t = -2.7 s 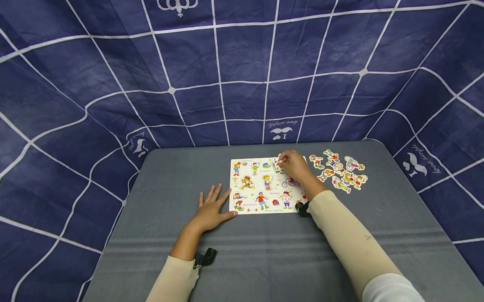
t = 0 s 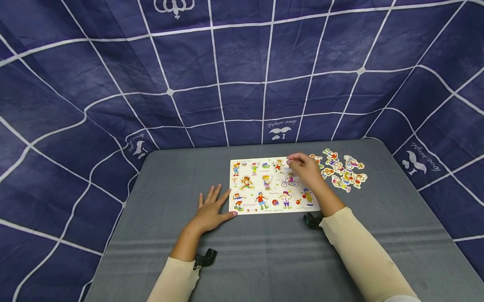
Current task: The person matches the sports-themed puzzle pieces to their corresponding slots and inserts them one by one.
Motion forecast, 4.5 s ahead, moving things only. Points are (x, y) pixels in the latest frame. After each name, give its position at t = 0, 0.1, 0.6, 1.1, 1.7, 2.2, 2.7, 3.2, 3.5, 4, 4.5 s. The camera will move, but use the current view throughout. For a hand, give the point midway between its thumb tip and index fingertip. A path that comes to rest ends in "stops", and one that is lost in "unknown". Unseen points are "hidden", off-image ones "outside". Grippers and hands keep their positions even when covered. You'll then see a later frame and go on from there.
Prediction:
green-shirted child puzzle piece: (340, 184) (340, 184) (340, 184) (340, 184) (340, 184) (340, 184) (338, 182) (338, 182) (335, 181) (329, 177) (321, 174)
right hand: (287, 160) (288, 160) (304, 164) (321, 165) (334, 170) (339, 179) (340, 185) (341, 185) (337, 182) (329, 178) (321, 174)

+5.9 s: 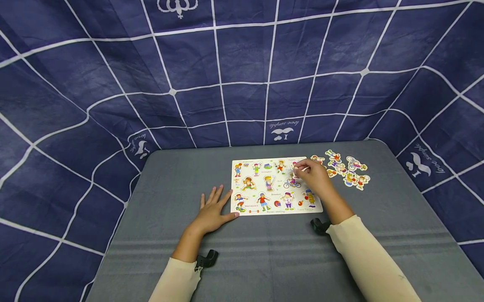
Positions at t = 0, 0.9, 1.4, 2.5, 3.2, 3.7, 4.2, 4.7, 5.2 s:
green-shirted child puzzle piece: (296, 170) (278, 167) (268, 166) (256, 168) stops
right hand: (294, 170) (274, 167) (263, 167) (254, 169) (254, 170) (256, 168) (260, 163) (268, 162) (280, 163)

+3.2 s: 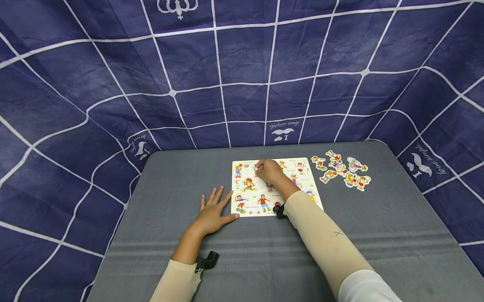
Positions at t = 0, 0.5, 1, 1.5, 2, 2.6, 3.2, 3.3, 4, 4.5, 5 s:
right hand: (254, 171) (257, 168) (260, 164) (268, 162) (281, 164) (298, 165) (313, 167) (315, 167) (328, 172) (329, 175) (328, 177)

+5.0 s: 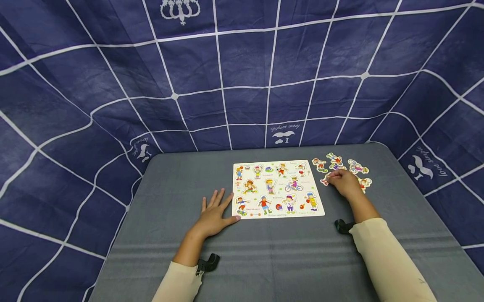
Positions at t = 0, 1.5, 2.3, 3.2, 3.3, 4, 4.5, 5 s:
basketball player puzzle piece: (327, 179) (318, 174) (302, 173) (283, 173) (280, 173) (266, 174) (255, 172) (246, 172)
right hand: (329, 179) (319, 173) (304, 172) (283, 174) (280, 174) (264, 174) (252, 174) (243, 173)

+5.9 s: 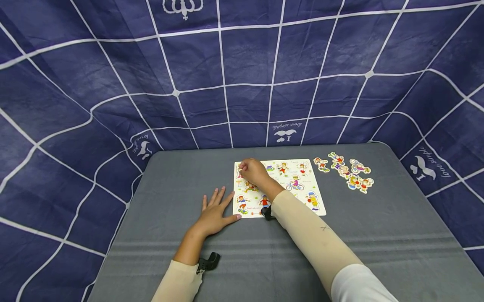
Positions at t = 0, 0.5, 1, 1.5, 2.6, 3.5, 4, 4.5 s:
right hand: (237, 172) (237, 172) (237, 172) (240, 166) (256, 162) (280, 167) (294, 167) (310, 168)

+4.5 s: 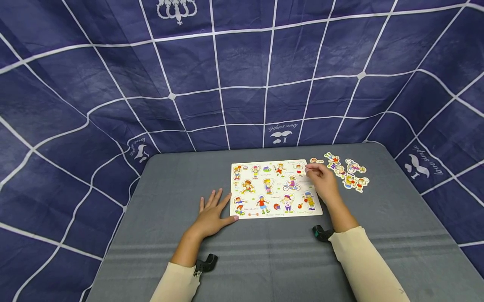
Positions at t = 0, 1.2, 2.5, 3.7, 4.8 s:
blue-capped child in yellow puzzle piece: (349, 180) (349, 180) (344, 181) (331, 187) (312, 197)
right hand: (305, 169) (348, 175) (346, 182) (332, 187) (314, 197)

